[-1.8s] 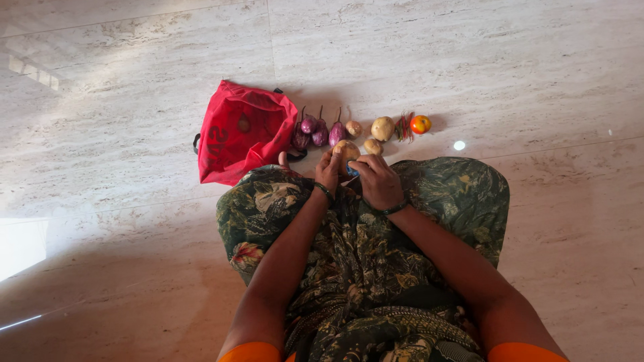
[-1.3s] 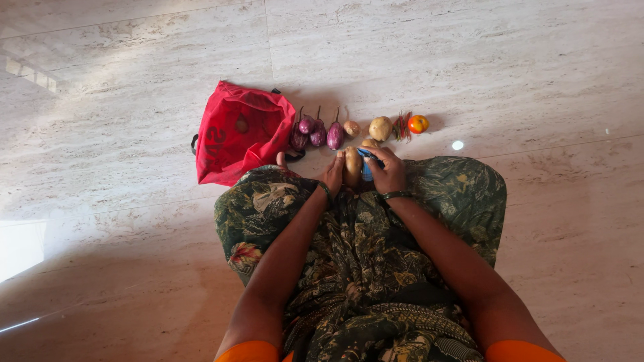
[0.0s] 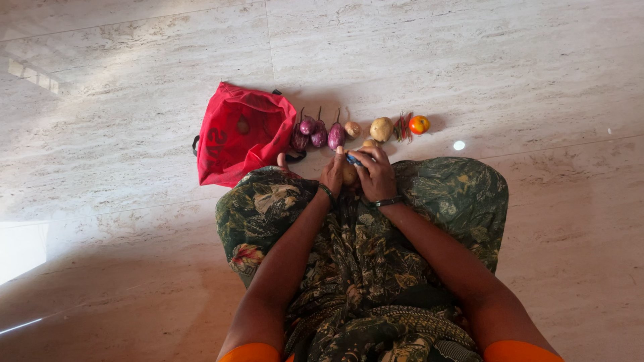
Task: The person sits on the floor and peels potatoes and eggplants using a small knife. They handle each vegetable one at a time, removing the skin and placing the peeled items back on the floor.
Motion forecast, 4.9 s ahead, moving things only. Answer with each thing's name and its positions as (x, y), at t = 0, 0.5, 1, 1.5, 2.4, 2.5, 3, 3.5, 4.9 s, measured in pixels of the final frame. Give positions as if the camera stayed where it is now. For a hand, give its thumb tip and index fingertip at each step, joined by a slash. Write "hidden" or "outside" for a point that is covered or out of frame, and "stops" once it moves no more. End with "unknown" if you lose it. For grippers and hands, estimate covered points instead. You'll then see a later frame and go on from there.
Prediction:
large oval potato: (348, 170) (347, 165) (341, 157) (351, 164) (342, 160) (344, 161) (340, 159) (345, 155) (349, 164)
small blue brush: (354, 161) (371, 156) (343, 180) (368, 156) (360, 157) (358, 155) (344, 171) (343, 169) (361, 158)
left hand: (337, 148)/(350, 154) (331, 150)/(345, 157) (321, 145)/(339, 147) (336, 149)/(346, 154) (326, 148)/(352, 154) (328, 150)/(351, 158) (324, 149)/(343, 152) (329, 148)/(343, 150) (338, 149)/(348, 155)
right hand: (358, 163)/(352, 149) (372, 155)/(368, 140) (355, 181)/(344, 169) (366, 156)/(367, 147) (361, 157)/(358, 146) (359, 156)/(357, 146) (356, 169)/(347, 160) (352, 176)/(345, 166) (366, 160)/(361, 149)

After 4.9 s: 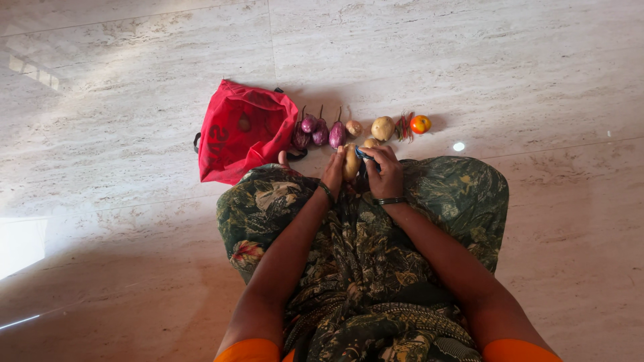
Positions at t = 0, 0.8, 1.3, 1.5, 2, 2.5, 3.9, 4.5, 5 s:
large oval potato: (350, 163) (347, 162) (335, 157) (341, 158) (341, 156) (339, 159) (348, 162) (352, 166) (339, 158)
small blue brush: (362, 157) (362, 151) (339, 178) (357, 161) (345, 169) (360, 161) (356, 161) (364, 155) (350, 170)
left hand: (340, 148)/(350, 154) (332, 148)/(351, 150) (317, 145)/(335, 148) (323, 144)/(340, 147) (321, 145)/(338, 147) (325, 152)/(343, 151) (338, 156)/(342, 153) (349, 161)/(349, 154) (339, 152)/(334, 148)
right hand: (368, 159)/(363, 148) (370, 156)/(361, 142) (348, 184)/(335, 174) (364, 165)/(357, 151) (353, 175)/(343, 164) (366, 161)/(359, 149) (363, 163)/(355, 150) (371, 157)/(365, 144) (357, 174)/(349, 164)

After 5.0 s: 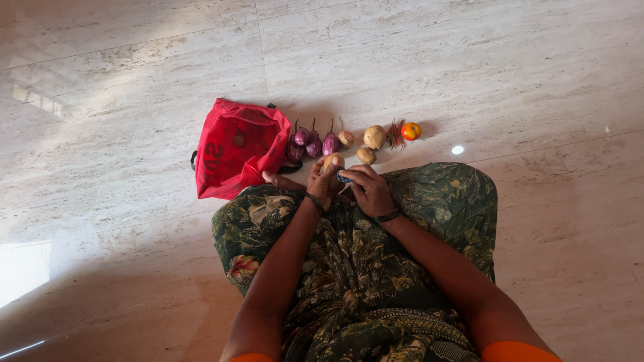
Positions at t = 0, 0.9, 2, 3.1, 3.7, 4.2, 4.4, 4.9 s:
large oval potato: (334, 166) (339, 169) (346, 176) (341, 177) (337, 163) (340, 164) stops
small blue brush: (344, 178) (340, 183) (352, 167) (350, 168) (346, 175) (344, 167) (344, 183) (351, 165)
left hand: (333, 160)/(329, 157) (334, 169)/(339, 161) (338, 169)/(342, 158) (331, 164)/(344, 165) (332, 163)/(329, 155) (329, 162)/(333, 155) (332, 162)/(334, 156) (333, 162)/(342, 156)
right hand: (351, 181)/(342, 172) (350, 186)/(340, 176) (361, 172)/(351, 160) (356, 166)/(349, 157) (356, 173)/(347, 165) (352, 171)/(344, 160) (352, 186)/(344, 177) (356, 168)/(350, 158)

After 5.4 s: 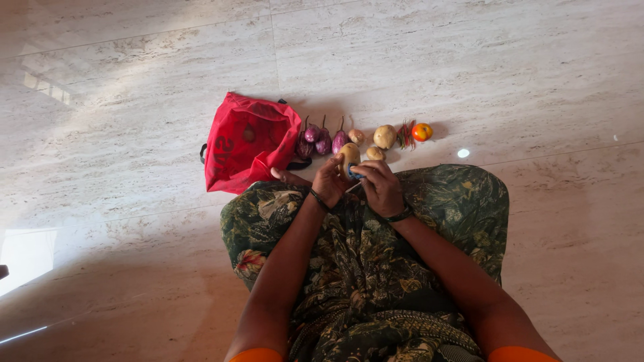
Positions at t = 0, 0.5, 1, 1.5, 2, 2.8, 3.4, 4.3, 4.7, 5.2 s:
large oval potato: (349, 159) (349, 170) (347, 158) (344, 159) (350, 167) (369, 135) (378, 131) stops
small blue brush: (354, 174) (358, 157) (357, 173) (346, 169) (368, 164) (404, 162) (406, 160) stops
left hand: (336, 157)/(344, 155) (347, 164)/(350, 154) (345, 159)/(343, 150) (327, 156)/(341, 151) (347, 162)/(347, 156) (378, 141)/(361, 125) (366, 133)/(361, 121) (266, 141)/(243, 120) (273, 143)/(257, 138) (274, 139)/(246, 116)
right hand: (360, 175)/(354, 166) (362, 157)/(356, 148) (364, 174)/(356, 165) (353, 175)/(345, 166) (367, 162)/(368, 154) (408, 155)/(407, 149) (409, 154)/(410, 147) (414, 157)/(415, 151) stops

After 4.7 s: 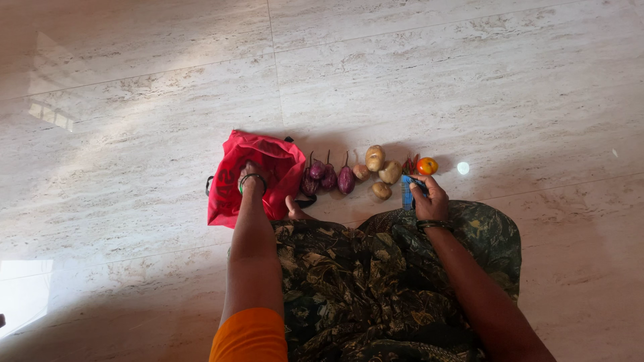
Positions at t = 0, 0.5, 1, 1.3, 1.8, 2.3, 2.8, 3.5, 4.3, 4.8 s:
small blue brush: (410, 189) (409, 190) (408, 192) (406, 191) (402, 193) (401, 188) (394, 182) (380, 194) (366, 204) (374, 196)
small dark purple eggplant: hidden hidden hidden hidden hidden hidden (356, 172) (360, 197) (354, 190) (362, 196)
left hand: (271, 171)/(254, 166) (272, 167)/(243, 145) (271, 169)/(257, 161) (272, 166)/(260, 158) (271, 174)/(265, 164) (265, 178)/(252, 166) (348, 176)/(344, 163) (353, 194)/(355, 185) (350, 192)/(352, 184) (361, 196)/(363, 189)
right hand: (412, 183)/(412, 177) (412, 184)/(411, 178) (411, 187)/(410, 180) (409, 186)/(408, 179) (406, 186)/(405, 179) (405, 180)/(405, 173) (396, 176)/(396, 168) (378, 191)/(377, 182) (373, 208)/(363, 198) (382, 199)/(376, 186)

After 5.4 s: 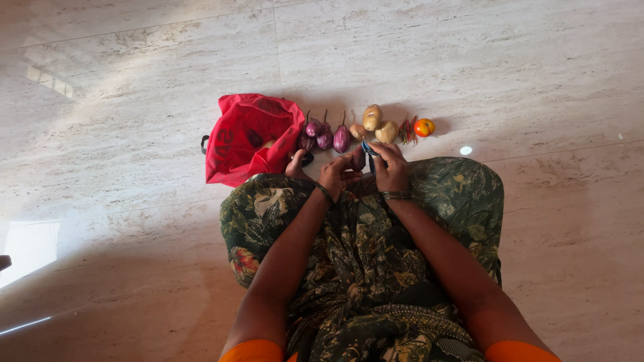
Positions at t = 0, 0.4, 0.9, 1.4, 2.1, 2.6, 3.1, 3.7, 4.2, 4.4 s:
small blue brush: (368, 154) (351, 168) (361, 158) (369, 157) (367, 158) (348, 175) (358, 162) (362, 160) (346, 174) (353, 164)
right hand: (377, 157)/(370, 143) (362, 171)/(352, 161) (370, 161)/(361, 150) (377, 158)/(369, 145) (375, 158)/(368, 146) (360, 173)/(350, 164) (366, 166)/(357, 156) (368, 163)/(360, 152) (356, 175)/(347, 167) (364, 167)/(355, 157)

